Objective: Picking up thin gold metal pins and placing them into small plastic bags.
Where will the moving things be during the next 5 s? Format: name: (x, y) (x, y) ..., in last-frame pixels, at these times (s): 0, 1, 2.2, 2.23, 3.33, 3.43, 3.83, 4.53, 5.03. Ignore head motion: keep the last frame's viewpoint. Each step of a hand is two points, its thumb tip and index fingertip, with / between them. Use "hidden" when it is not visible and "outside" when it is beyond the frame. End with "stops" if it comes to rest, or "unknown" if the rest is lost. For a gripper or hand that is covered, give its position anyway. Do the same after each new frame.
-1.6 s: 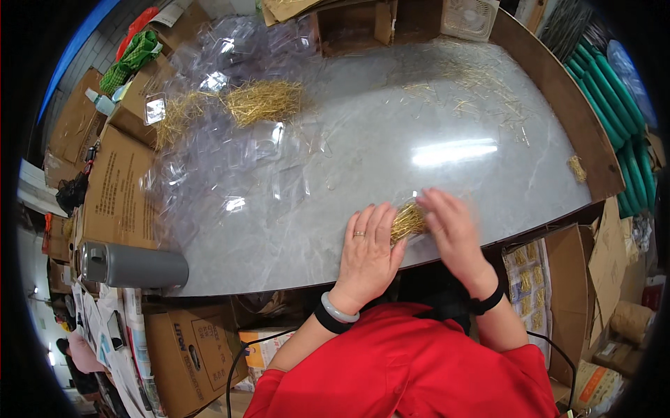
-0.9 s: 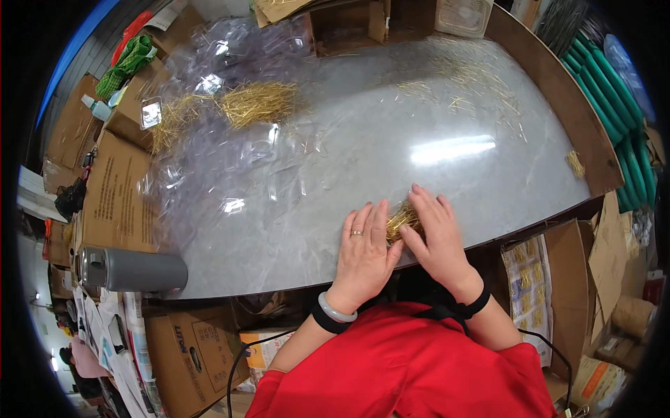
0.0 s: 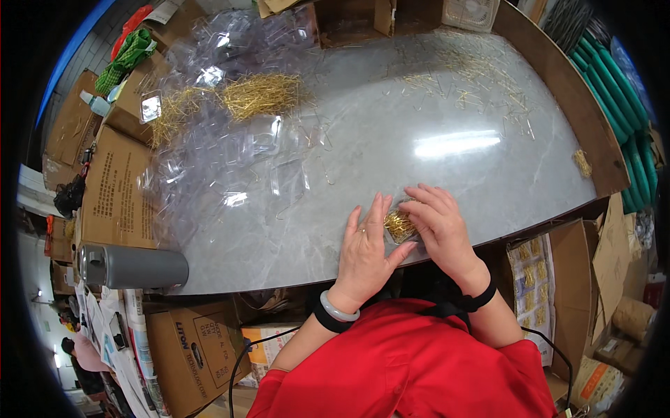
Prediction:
clear plastic pack of gold pins: (399, 224) (400, 223) (410, 225) (410, 226) (415, 224) (412, 224) stops
left hand: (410, 246)/(379, 193) (399, 246)/(372, 192) (411, 251)/(392, 205) (411, 251)/(392, 205) (412, 248)/(399, 205) stops
right hand: (411, 218)/(407, 203) (395, 229)/(406, 205) (399, 239)/(408, 191) (400, 241)/(408, 194) (434, 223)/(432, 215) (426, 228)/(426, 219) (431, 243)/(435, 241) (439, 233)/(442, 230) (422, 248)/(423, 220)

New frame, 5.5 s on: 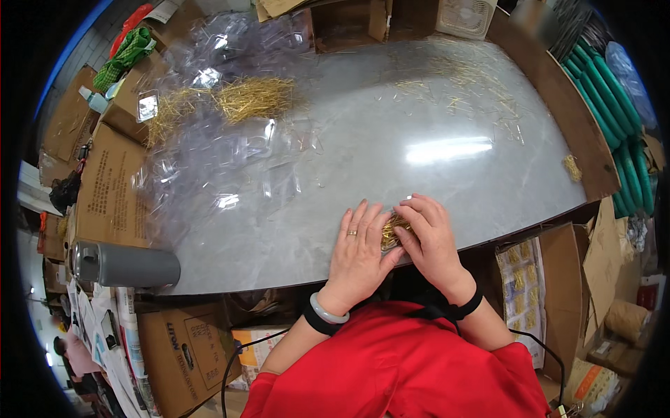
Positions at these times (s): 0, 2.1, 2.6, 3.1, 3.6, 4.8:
clear plastic pack of gold pins: (394, 230) (424, 209) (552, 169) (563, 173) stops
scattered loose gold pins: (466, 84) (466, 84) (466, 84) (466, 84) (458, 84) (411, 126)
left hand: (400, 250)/(386, 211) (403, 256)/(383, 206) (395, 252)/(377, 210) (401, 258)/(380, 219) (404, 267)/(386, 229) (409, 258)/(391, 228)
right hand: (398, 229)/(400, 207) (417, 228)/(428, 193) (541, 174)/(557, 163) (508, 114)/(523, 100) (469, 121)/(476, 100) (395, 120)/(396, 89)

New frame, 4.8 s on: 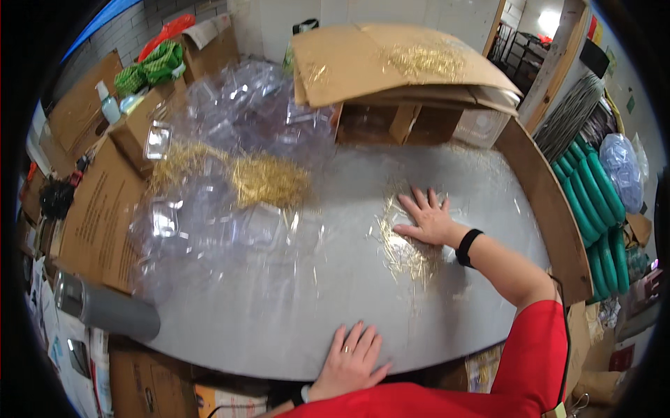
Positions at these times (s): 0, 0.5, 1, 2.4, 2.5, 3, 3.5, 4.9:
small bunch of gold pins: hidden hidden hidden (367, 324) (370, 328) (362, 343) stops
left hand: (386, 365)/(375, 338) (382, 355)/(375, 332) (361, 346)/(361, 322) (360, 354)/(350, 325) (358, 356)/(348, 326) (354, 352)/(351, 322) (368, 360)/(361, 326) (363, 355)/(365, 332)
right hand: (395, 231)/(401, 197) (406, 337)/(414, 298) (381, 319)/(385, 304) (383, 337)/(377, 323) (391, 338)/(384, 323) (373, 345)/(376, 323) (369, 351)/(372, 326) (363, 337)/(369, 314)

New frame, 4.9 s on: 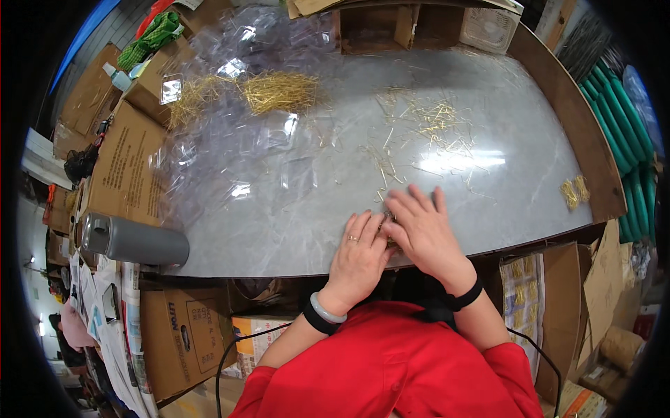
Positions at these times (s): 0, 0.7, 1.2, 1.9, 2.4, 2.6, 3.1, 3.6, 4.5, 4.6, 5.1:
small bunch of gold pins: (390, 238) (396, 238) (404, 244) (401, 234) (397, 233) (395, 233) (397, 234) (399, 235) (373, 238) stops
left hand: (390, 249)/(389, 220) (391, 250)/(388, 220) (398, 257)/(392, 222) (397, 257)/(392, 214) (394, 250)/(390, 213) (389, 250)/(387, 211) (393, 252)/(381, 210) (392, 249)/(387, 216) (361, 257)/(354, 222) (359, 254)/(352, 227) (365, 260)/(374, 216)
right hand: (388, 227)/(392, 202) (404, 230)/(402, 206) (427, 210)/(419, 196) (417, 242)/(409, 219) (413, 224)/(401, 191) (409, 222)/(399, 196) (425, 228)/(409, 199) (419, 238)/(408, 215) (386, 254)/(384, 221) (385, 256)/(379, 223) (402, 247)/(380, 234)

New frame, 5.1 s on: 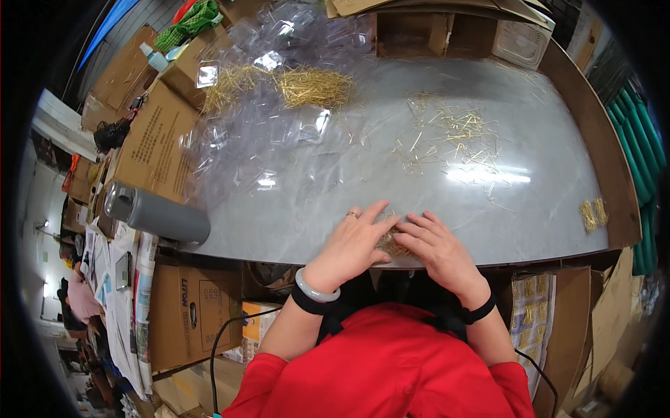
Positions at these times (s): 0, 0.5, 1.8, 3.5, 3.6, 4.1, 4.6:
small bunch of gold pins: (392, 242) (404, 236) (412, 234) (421, 234) (424, 234) (434, 231) (435, 234)
left hand: (382, 258)/(395, 216) (391, 246)/(377, 226) (397, 250)/(401, 220) (420, 265)/(412, 217) (422, 262)/(416, 212) (420, 246)/(424, 215) (425, 253)/(431, 214)
right hand: (419, 250)/(399, 234) (424, 249)/(417, 220) (419, 251)/(420, 219) (421, 244)/(424, 213) (420, 250)/(426, 208) (445, 229)/(447, 204) (445, 243)/(441, 205)

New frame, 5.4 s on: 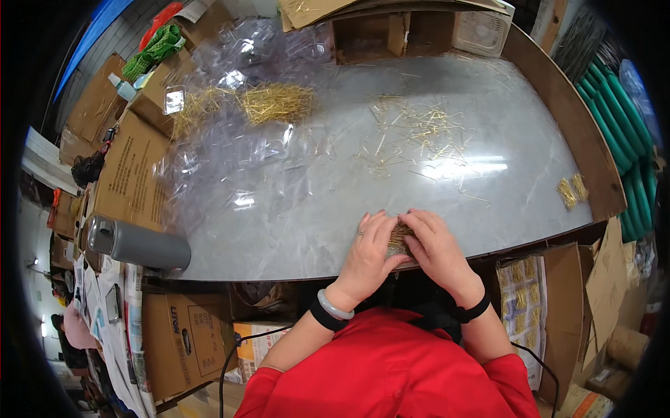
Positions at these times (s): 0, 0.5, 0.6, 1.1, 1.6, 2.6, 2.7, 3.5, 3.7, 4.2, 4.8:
small bunch of gold pins: (399, 236) (398, 234) (396, 233) (388, 235) (388, 234) (388, 230) (387, 230) (388, 229) (387, 234) (366, 292) (361, 266)
small clear plastic blister tray: (294, 183) (294, 183) (294, 183) (294, 183) (289, 195) (386, 252) (386, 252) (375, 272) (363, 310) (363, 296) (359, 267)
left hand: (397, 252)/(395, 216) (390, 247)/(392, 214) (389, 246)/(392, 211) (305, 208)/(302, 202) (282, 190)/(278, 201) (364, 251)/(380, 261) (364, 252)/(380, 261) (350, 273)/(354, 283) (347, 308)/(341, 316) (352, 286)/(359, 291) (349, 246)/(350, 255)
right hand: (407, 242)/(403, 214) (406, 243)/(399, 214) (405, 243)/(397, 215) (410, 239)/(400, 219) (409, 238)/(400, 220) (406, 236)/(403, 219) (406, 236)/(403, 219) (406, 238)/(403, 219) (407, 240)/(401, 223) (389, 293)/(371, 280) (380, 270)/(368, 254)

